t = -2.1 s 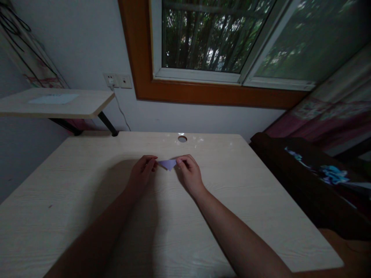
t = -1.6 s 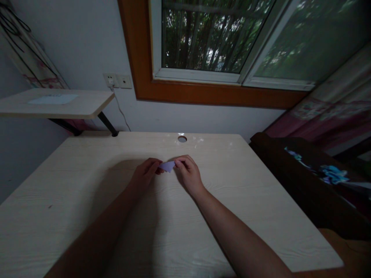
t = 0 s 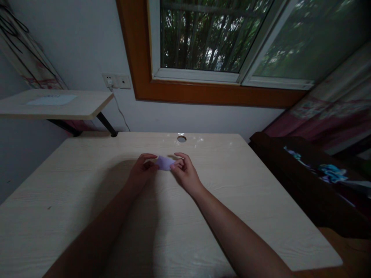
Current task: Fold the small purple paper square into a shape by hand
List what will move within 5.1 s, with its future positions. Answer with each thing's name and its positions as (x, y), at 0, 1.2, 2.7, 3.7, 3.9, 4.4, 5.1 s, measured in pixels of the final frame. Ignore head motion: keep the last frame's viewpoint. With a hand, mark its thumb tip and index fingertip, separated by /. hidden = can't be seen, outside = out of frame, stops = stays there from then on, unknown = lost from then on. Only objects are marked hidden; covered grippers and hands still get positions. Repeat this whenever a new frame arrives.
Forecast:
left hand: (158, 167)/(155, 158) (160, 166)/(158, 162) (155, 163)/(155, 164) (149, 158)/(152, 160) (151, 159)/(156, 158) (159, 164)/(159, 159) (160, 168)/(159, 161)
right hand: (172, 167)/(175, 155) (170, 169)/(169, 164) (180, 160)/(179, 159) (179, 161)/(177, 162) (177, 162)/(174, 163) (174, 164)/(169, 164) (171, 168)/(170, 160)

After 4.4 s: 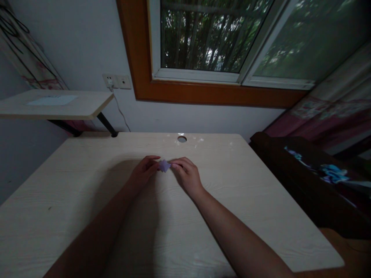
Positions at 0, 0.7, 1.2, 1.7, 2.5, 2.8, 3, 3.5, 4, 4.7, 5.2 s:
left hand: (159, 164)/(160, 159) (160, 168)/(159, 161) (159, 167)/(158, 160) (157, 164)/(154, 154) (154, 162)/(154, 155) (160, 166)/(160, 157) (164, 172)/(165, 160) (162, 170)/(163, 172) (163, 170)/(162, 172) (162, 170)/(161, 162) (161, 171)/(163, 168)
right hand: (174, 164)/(170, 164) (171, 168)/(170, 161) (169, 171)/(173, 156) (176, 164)/(180, 155) (175, 164)/(179, 154) (174, 165)/(176, 156) (172, 167)/(174, 158) (170, 168)/(171, 165) (170, 169)/(169, 169) (174, 168)/(170, 167) (170, 170)/(168, 166)

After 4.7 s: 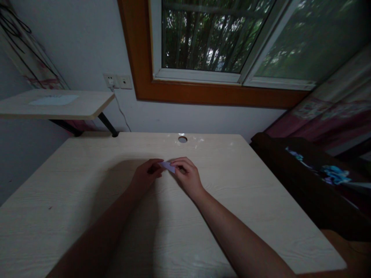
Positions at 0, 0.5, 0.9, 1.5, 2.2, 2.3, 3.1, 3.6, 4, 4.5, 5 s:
small purple paper square: (167, 166) (165, 165) (165, 165) (163, 168) (166, 168) (167, 169) (164, 174) (163, 171) (164, 171) (167, 167) (167, 173)
left hand: (162, 170)/(162, 163) (162, 171)/(164, 168) (163, 172)/(162, 170) (162, 169)/(159, 158) (162, 171)/(165, 168) (163, 171)/(165, 169) (164, 172)/(162, 175) (159, 167)/(158, 171) (163, 170)/(162, 171) (163, 170)/(163, 172) (165, 174)/(164, 176)
right hand: (174, 168)/(171, 167) (171, 170)/(169, 166) (169, 171)/(169, 172) (169, 171)/(170, 165) (173, 168)/(173, 168) (173, 169)/(171, 168) (168, 172)/(167, 173) (174, 166)/(172, 167) (170, 169)/(169, 171) (173, 167)/(172, 169) (170, 169)/(168, 172)

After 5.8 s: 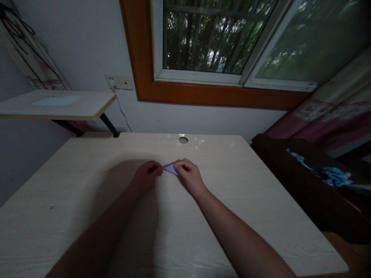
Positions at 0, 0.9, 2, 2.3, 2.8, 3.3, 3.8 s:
small purple paper square: (171, 169) (170, 170) (169, 171) (168, 169) (168, 168) (167, 169) (163, 174)
left hand: (162, 168)/(161, 172) (165, 173)/(167, 168) (166, 174)/(168, 166) (164, 172)/(167, 165) (164, 171)/(166, 164) (164, 171)/(166, 165) (163, 169)/(164, 168)
right hand: (175, 166)/(174, 169) (173, 167)/(172, 170) (174, 167)/(173, 174) (174, 166)/(175, 174) (173, 168)/(172, 172) (171, 170)/(170, 174) (169, 171)/(168, 174)

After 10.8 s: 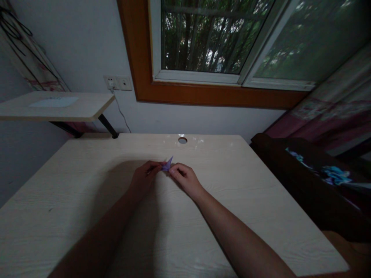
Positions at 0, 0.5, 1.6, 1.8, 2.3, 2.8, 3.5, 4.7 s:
left hand: (160, 167)/(162, 166) (159, 167)/(160, 166) (160, 168)/(160, 165) (159, 167)/(158, 161) (158, 166)/(154, 154) (158, 172)/(165, 166) (163, 174)/(165, 169) (164, 172)/(161, 171)

